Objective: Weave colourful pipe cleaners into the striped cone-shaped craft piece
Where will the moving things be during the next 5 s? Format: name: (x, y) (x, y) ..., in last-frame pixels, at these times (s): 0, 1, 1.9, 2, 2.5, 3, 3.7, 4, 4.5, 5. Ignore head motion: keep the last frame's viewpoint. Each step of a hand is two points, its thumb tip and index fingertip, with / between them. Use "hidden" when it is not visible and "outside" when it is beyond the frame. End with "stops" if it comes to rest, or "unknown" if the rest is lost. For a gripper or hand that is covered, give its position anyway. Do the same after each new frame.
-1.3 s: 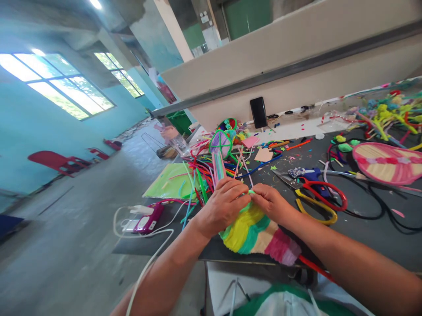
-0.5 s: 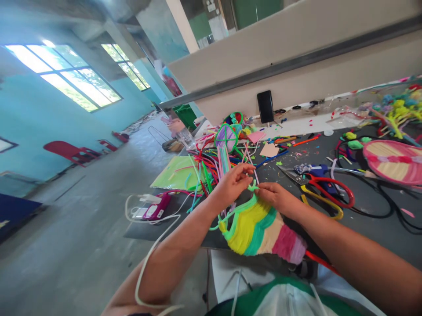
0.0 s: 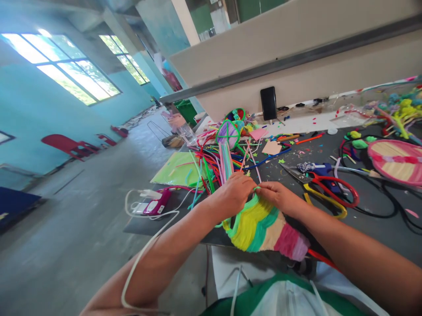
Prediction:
striped cone-shaped pipe cleaner craft piece: (265, 229) (265, 235) (261, 231) (260, 231) (262, 231) (262, 230) (267, 197) (269, 194) (269, 199) (268, 197)
left hand: (251, 192)/(256, 192) (256, 196)/(249, 203) (259, 187)/(252, 196) (259, 189)/(252, 197) (258, 203)/(255, 205) (254, 208)/(251, 206) unknown
right hand: (253, 190)/(259, 200) (251, 200)/(262, 206) (253, 188)/(258, 198) (253, 192)/(258, 198) (254, 194)/(257, 196) (255, 191)/(260, 195) (278, 162)/(275, 164) (283, 159)/(276, 161) (277, 167)/(274, 169) (297, 148)/(284, 148)

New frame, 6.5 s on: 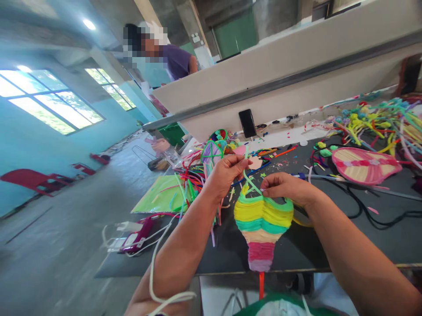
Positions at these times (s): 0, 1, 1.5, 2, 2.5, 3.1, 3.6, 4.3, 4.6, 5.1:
striped cone-shaped pipe cleaner craft piece: (262, 228) (268, 233) (266, 232) (265, 231) (265, 231) (257, 237) (255, 244) (249, 246) (247, 248) (246, 249)
left hand: (251, 161)/(250, 164) (258, 199)/(238, 195) (231, 186)/(218, 181) (242, 201)/(237, 192) (246, 203)/(250, 198) (243, 203)/(244, 202) (236, 220)/(233, 207) (228, 217)/(225, 211) (223, 214)/(223, 211) (225, 210)/(225, 213)
right hand: (261, 194)/(264, 195) (261, 198)/(263, 197) (262, 198)/(264, 198) (262, 197)/(261, 197) (261, 198)/(262, 196) (253, 203)/(247, 205) (248, 209)/(248, 214) (242, 216)/(236, 215) (242, 219)/(234, 217) (241, 222)/(231, 221)

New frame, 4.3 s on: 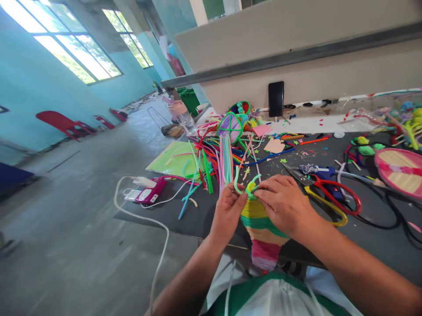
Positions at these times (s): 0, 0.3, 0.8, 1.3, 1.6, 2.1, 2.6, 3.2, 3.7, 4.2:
striped cone-shaped pipe cleaner craft piece: (265, 230) (263, 231) (262, 232) (264, 233) (264, 233) (265, 233) (264, 233) (267, 235) (275, 236) (277, 235)
left hand: (247, 196)/(243, 189) (242, 192)/(241, 189) (245, 188)/(243, 191) (245, 196)/(245, 194) (249, 199)/(246, 197) (250, 196)/(247, 196) (250, 197)/(251, 195) (253, 198)/(252, 200) stops
right hand: (261, 198)/(255, 196) (260, 200)/(252, 197) (260, 204)/(248, 200) (261, 205)/(249, 199) (260, 204)/(249, 199) (258, 203)/(248, 200) (257, 200)/(250, 198) (258, 196)/(254, 200) (262, 200)/(264, 203) (270, 183)/(263, 180)

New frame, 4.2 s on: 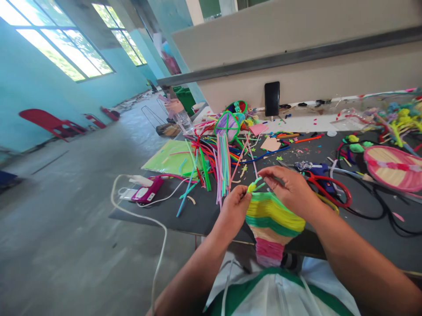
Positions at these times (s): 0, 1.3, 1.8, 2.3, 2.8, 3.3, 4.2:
striped cone-shaped pipe cleaner craft piece: (273, 226) (257, 221) (269, 209) stops
left hand: (253, 194)/(253, 195) (247, 178)/(246, 179) (282, 171)/(276, 173) (274, 165)/(273, 168) (282, 175)/(283, 178) (274, 168)/(273, 170) (278, 168)/(270, 169)
right hand: (266, 178)/(259, 176) (262, 160)/(255, 151) (281, 168)/(280, 165) (278, 170)/(279, 171) (276, 170)/(280, 171) (276, 171)/(278, 172) (276, 177)/(274, 178)

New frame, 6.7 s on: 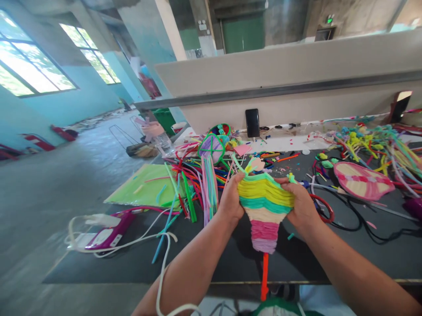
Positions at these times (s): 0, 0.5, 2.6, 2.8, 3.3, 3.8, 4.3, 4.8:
striped cone-shaped pipe cleaner craft piece: (265, 210) (267, 212) (267, 212) (268, 213) (269, 211) (271, 210) (271, 210) (273, 221)
left hand: (246, 175)/(251, 174) (253, 178)/(248, 176) (247, 176)/(249, 178) (249, 178)/(247, 180) (252, 175)/(252, 176) (255, 178)/(251, 180) (256, 177)/(249, 181) unknown
right hand: (281, 187)/(277, 181) (282, 190)/(281, 183) (289, 183)/(285, 185) (289, 184)/(285, 185) (292, 182)/(286, 183) (294, 177)/(285, 179) (291, 176)/(284, 180) (265, 175)/(256, 176)

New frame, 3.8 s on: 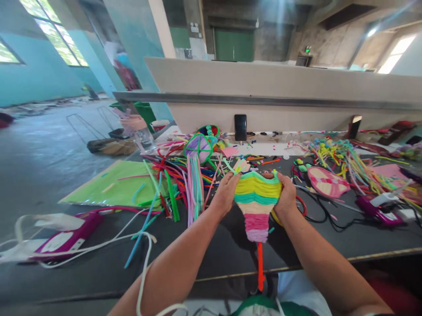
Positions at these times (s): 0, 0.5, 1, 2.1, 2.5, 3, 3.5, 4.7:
striped cone-shaped pipe cleaner craft piece: (256, 205) (256, 205) (259, 211) (266, 220) (268, 222) (272, 217) (263, 205) (270, 189)
right hand: (277, 175)/(270, 177) (275, 175)/(269, 178) (254, 171)/(245, 172) (249, 179)/(248, 174) (250, 181)/(252, 177) (248, 183)/(258, 180) (285, 153)/(282, 141) (284, 169)/(277, 160)

